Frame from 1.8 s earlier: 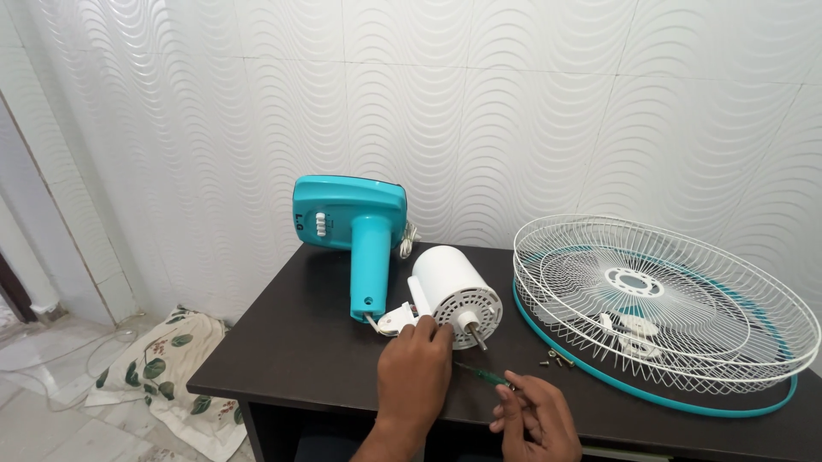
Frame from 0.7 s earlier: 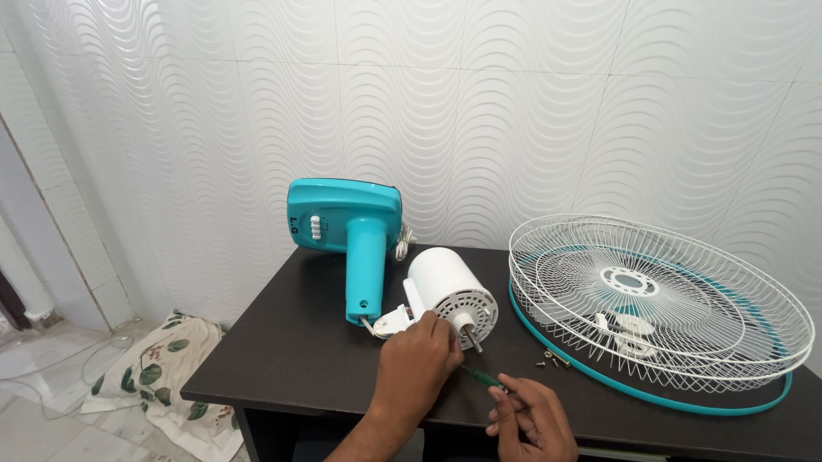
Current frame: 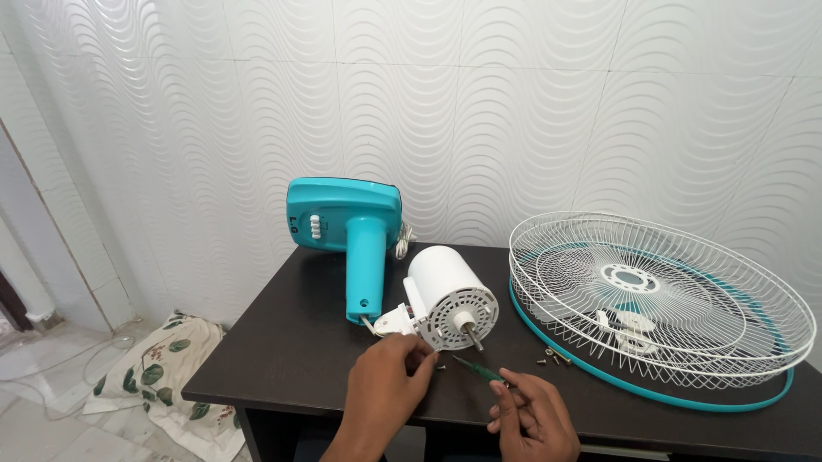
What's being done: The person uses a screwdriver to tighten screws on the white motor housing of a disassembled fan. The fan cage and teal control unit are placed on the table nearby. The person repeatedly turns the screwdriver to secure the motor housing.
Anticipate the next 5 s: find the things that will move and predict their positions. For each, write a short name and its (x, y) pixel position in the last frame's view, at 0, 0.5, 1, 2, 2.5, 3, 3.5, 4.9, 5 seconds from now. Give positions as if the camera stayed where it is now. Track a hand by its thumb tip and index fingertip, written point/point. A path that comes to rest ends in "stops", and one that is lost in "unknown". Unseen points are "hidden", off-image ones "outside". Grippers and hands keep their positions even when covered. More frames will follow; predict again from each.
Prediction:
green-handled screwdriver: (483, 371) (502, 379) (604, 418) (636, 418) (615, 398) (595, 380) (527, 386) (515, 386) (514, 386)
left hand: (433, 360)/(425, 360) (444, 368)/(439, 368) (502, 382)/(497, 379) (555, 362)/(547, 361) (530, 409)/(522, 402) (482, 388)/(476, 386) (431, 340)/(413, 342) (472, 307)/(437, 248) (467, 309)/(437, 250)
right hand: (498, 388)/(502, 375) (525, 376)/(527, 368) (638, 385)/(617, 380) (663, 388)/(641, 382) (623, 377)/(623, 377) (624, 387)/(640, 399) (545, 404)/(559, 405) (526, 402)/(539, 406) (525, 401)/(538, 406)

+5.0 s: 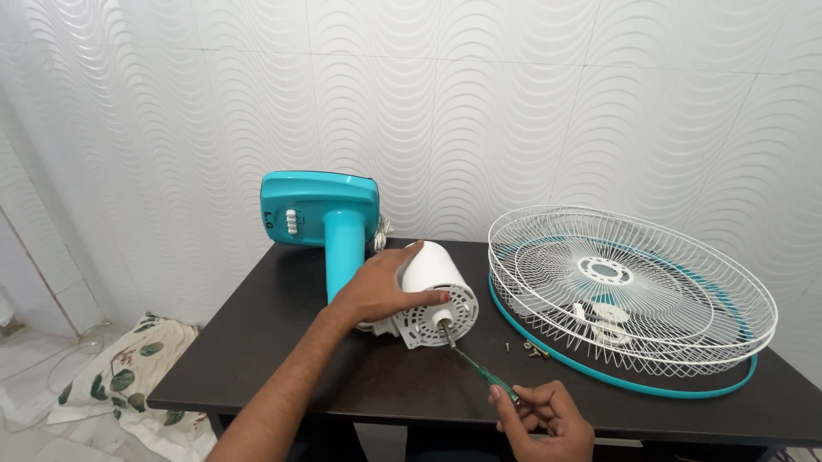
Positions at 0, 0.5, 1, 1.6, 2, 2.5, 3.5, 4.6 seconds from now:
green-handled screwdriver: (492, 379) (462, 380) (457, 384) (457, 383) (467, 375) (471, 375) (477, 338) (490, 290)
white fan motor housing: (434, 293) (430, 297) (429, 297) (431, 297) (432, 296) (438, 296) (424, 284) (447, 308)
left hand: (445, 303)/(415, 244) (433, 300)/(416, 247) (431, 299)/(414, 247) (432, 299)/(414, 248) (440, 298)/(410, 248) (455, 299)/(438, 242) (420, 243)/(423, 261) (436, 215)/(410, 253)
right hand: (502, 393)/(515, 397) (468, 410)/(483, 408) (459, 410)/(476, 412) (460, 408)/(477, 419) (469, 397)/(483, 403) (473, 398)/(488, 404) (486, 365)/(502, 351) (521, 301)/(521, 294)

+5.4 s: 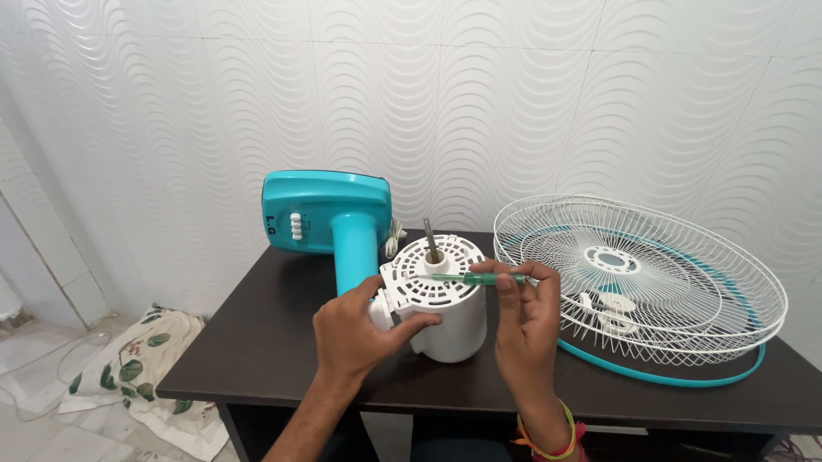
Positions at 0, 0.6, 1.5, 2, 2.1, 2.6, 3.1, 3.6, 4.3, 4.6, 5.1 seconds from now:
green-handled screwdriver: (473, 278) (528, 256) (489, 243) (489, 252) (488, 250) (486, 254) (486, 237) (467, 228) (463, 232) (465, 232) (460, 236)
white fan motor housing: (441, 302) (453, 310) (457, 309) (458, 314) (459, 311) (459, 316) (452, 317) stops
left hand: (442, 322)/(394, 288) (446, 330)/(405, 279) (342, 321)/(335, 307) (363, 287)/(384, 286) (369, 281)/(390, 279) (386, 249)/(421, 254) (362, 254)/(397, 261) (381, 257)/(402, 266) stops
right hand: (506, 281)/(508, 272) (557, 241)/(553, 218) (498, 218)/(495, 198) (499, 224)/(501, 206) (497, 223)/(500, 205) (491, 228)/(504, 211) (499, 212)/(506, 182) (476, 205)/(467, 173) (470, 211)/(464, 179) (474, 210)/(470, 177) (464, 213)/(464, 184)

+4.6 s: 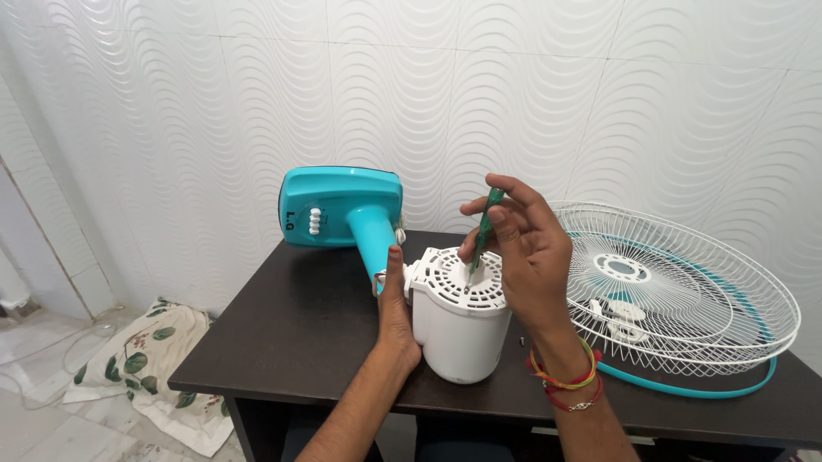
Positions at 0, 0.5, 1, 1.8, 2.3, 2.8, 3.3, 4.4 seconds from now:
right hand: (493, 212)/(489, 179) (483, 215)/(484, 187) (473, 195)/(487, 181) (483, 194)/(493, 197) (485, 196)/(487, 190) (475, 203)/(477, 184) (479, 200)/(473, 186) (488, 197)/(477, 189)

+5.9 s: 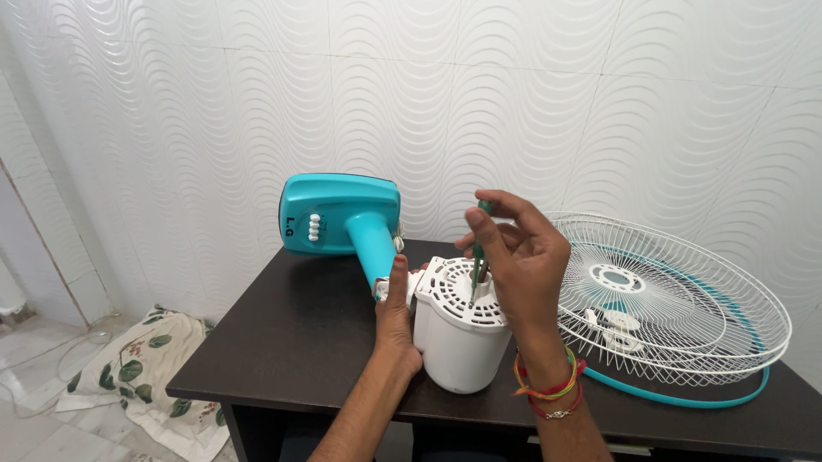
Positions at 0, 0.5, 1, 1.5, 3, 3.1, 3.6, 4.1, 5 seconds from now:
right hand: (472, 215)/(479, 195) (479, 214)/(477, 194) (481, 211)/(484, 193) (476, 214)/(492, 196) (481, 214)/(484, 193) (483, 212)/(480, 194) (473, 219)/(484, 198) (492, 211)/(479, 196) (480, 215)/(477, 194)

